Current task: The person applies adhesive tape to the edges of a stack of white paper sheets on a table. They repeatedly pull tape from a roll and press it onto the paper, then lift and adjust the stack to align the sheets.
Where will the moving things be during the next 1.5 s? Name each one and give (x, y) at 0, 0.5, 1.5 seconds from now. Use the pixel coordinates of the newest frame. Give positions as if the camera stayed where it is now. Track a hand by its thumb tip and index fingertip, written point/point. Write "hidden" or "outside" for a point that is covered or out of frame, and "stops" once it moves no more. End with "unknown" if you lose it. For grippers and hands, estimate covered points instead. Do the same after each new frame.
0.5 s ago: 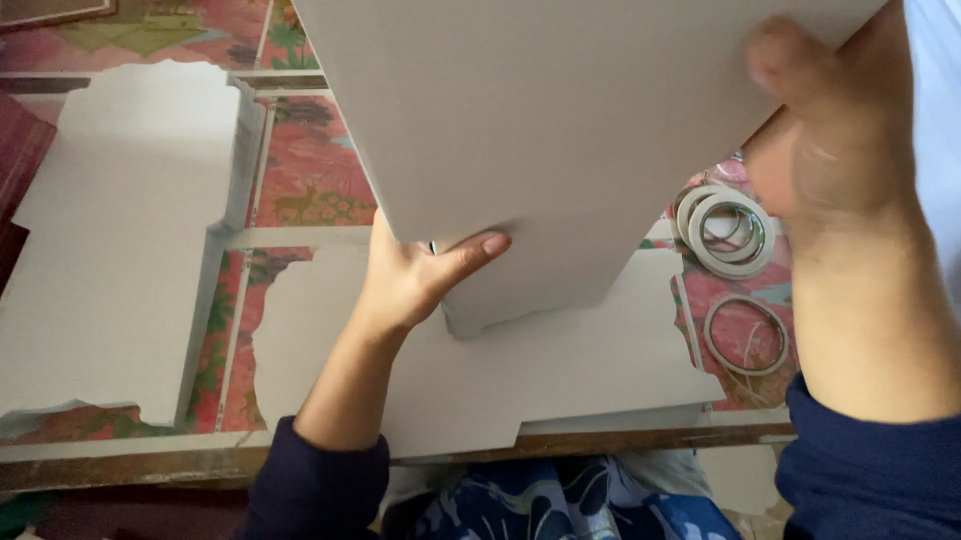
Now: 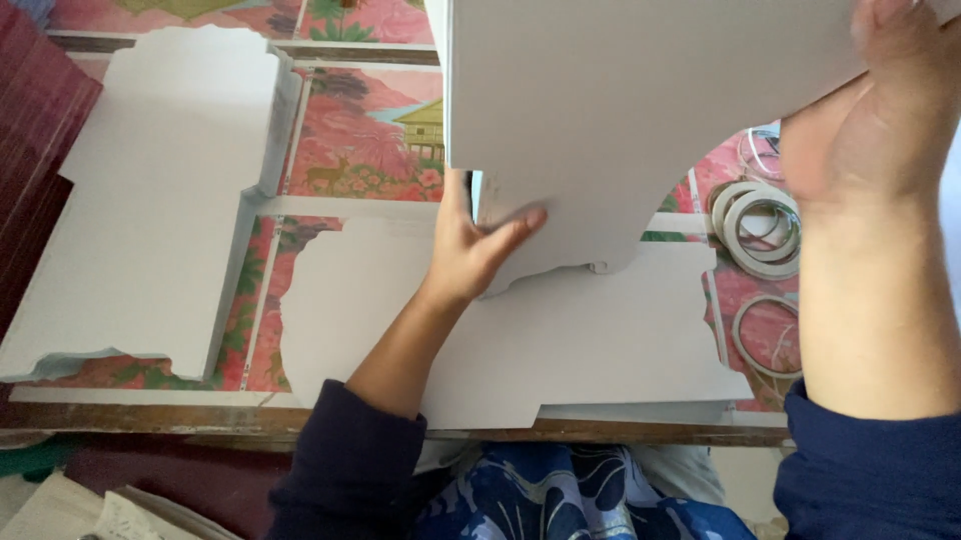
stack of white die-cut paper sheets with blue edges: (616, 83) (651, 181) (590, 257)
left hand: (535, 199)/(502, 148) (513, 239)/(511, 16) (369, 306)/(353, 261)

